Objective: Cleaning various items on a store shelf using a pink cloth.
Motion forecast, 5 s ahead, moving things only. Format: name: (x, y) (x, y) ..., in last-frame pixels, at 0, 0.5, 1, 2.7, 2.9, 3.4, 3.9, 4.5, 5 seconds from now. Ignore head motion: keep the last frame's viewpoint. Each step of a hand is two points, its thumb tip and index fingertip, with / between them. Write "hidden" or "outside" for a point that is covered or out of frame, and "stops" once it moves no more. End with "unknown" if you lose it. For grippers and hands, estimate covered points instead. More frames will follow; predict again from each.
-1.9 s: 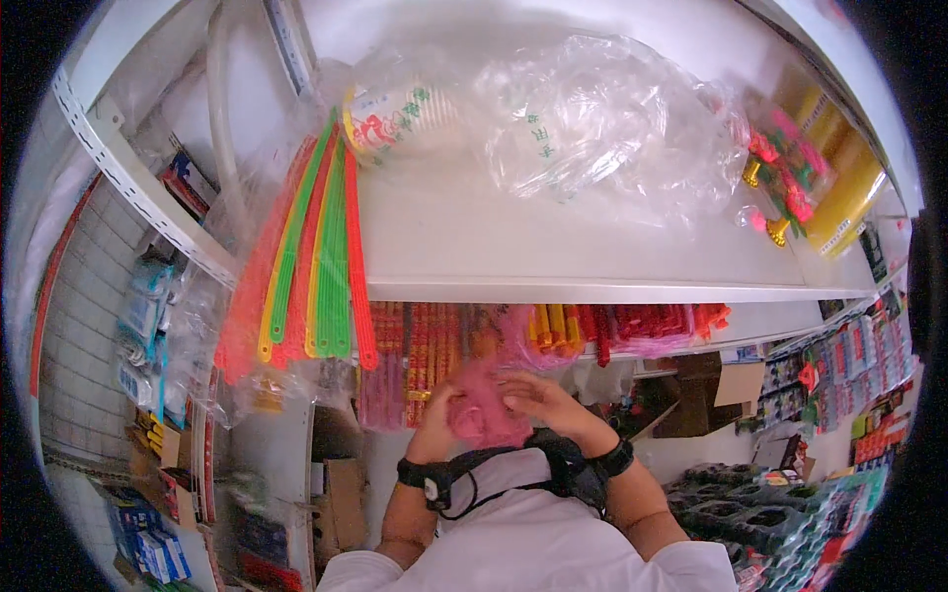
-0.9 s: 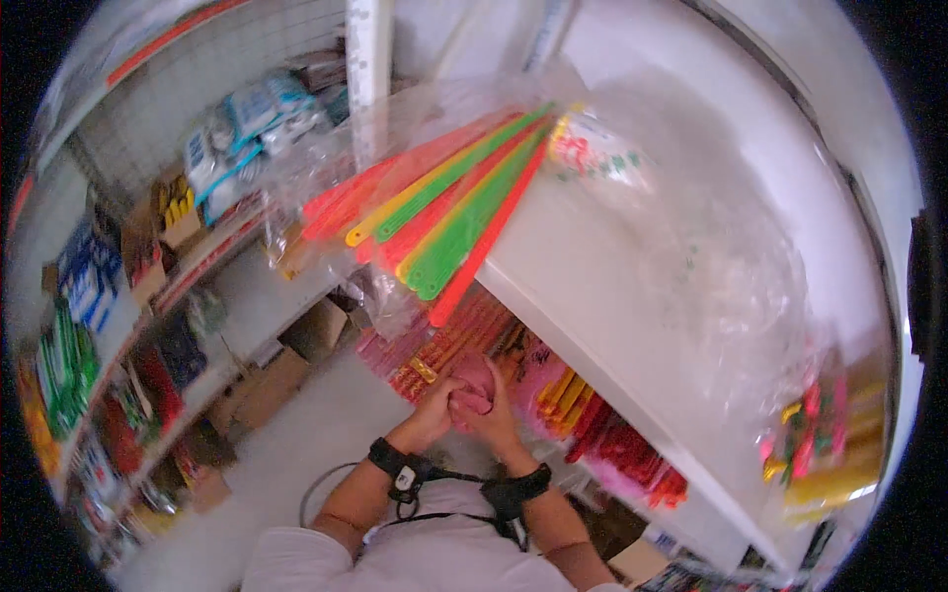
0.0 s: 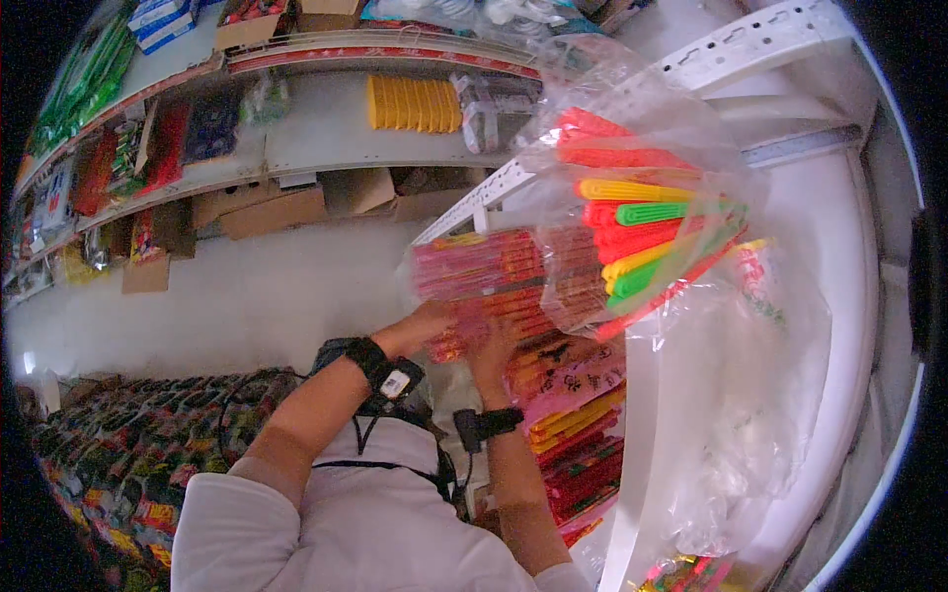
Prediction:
pink cloth: (471, 321) (491, 372) (515, 432) (508, 442) (499, 450) (506, 488) (510, 502) (535, 449) (545, 480)
long yellow candle: hidden hidden hidden hidden hidden hidden (542, 424) (549, 418) (519, 450)
left hand: (461, 320)/(468, 321) (460, 315)/(465, 324) (466, 333)/(474, 328) (467, 350)/(474, 352) (512, 415)/(523, 413) (517, 419)/(515, 410) (537, 426)/(541, 422) (498, 424)/(521, 408) (486, 437)/(522, 433)
right hand: (477, 336)/(492, 316) (544, 325)/(553, 310) (558, 436)/(562, 418) (527, 442)/(550, 429) (520, 453)/(541, 448) (520, 506)/(524, 503) (518, 514)/(533, 506) (543, 450)/(551, 444) (556, 483)/(563, 492)

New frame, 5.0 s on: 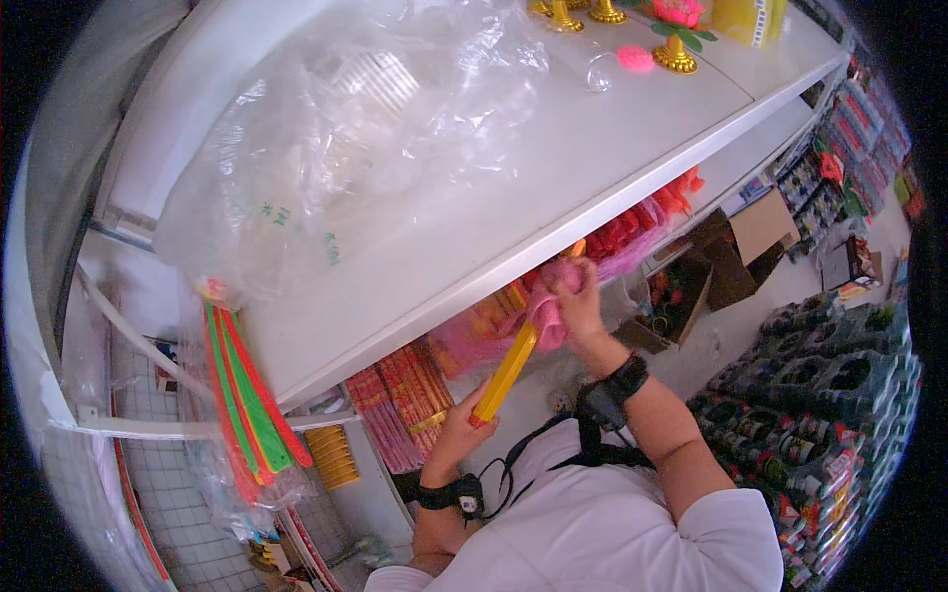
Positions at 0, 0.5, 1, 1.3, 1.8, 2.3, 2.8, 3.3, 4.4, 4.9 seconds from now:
pink cloth: (552, 300) (604, 292) (554, 337) (527, 396) (406, 387) (378, 365) (476, 324) (638, 194) (567, 206) (474, 267)
long yellow candle: (512, 363) (491, 319) hidden hidden hidden hidden hidden hidden hidden hidden
left hand: (499, 414)/(488, 375) (506, 331)/(489, 313) (513, 330)/(500, 302) (516, 411)/(509, 357) (378, 419)/(366, 409) (343, 394)/(328, 390) (437, 351)/(421, 338) (646, 222)/(655, 172) (583, 238)/(549, 199) (493, 316)/(450, 289)
right hand: (554, 284)/(566, 263) (631, 272)/(624, 246) (576, 340)/(555, 296) (534, 381)/(499, 357) (481, 376)/(446, 370) (414, 371)/(391, 369) (535, 289)/(536, 294) (729, 159)/(724, 142) (639, 187)/(634, 152) (532, 286)/(535, 237)

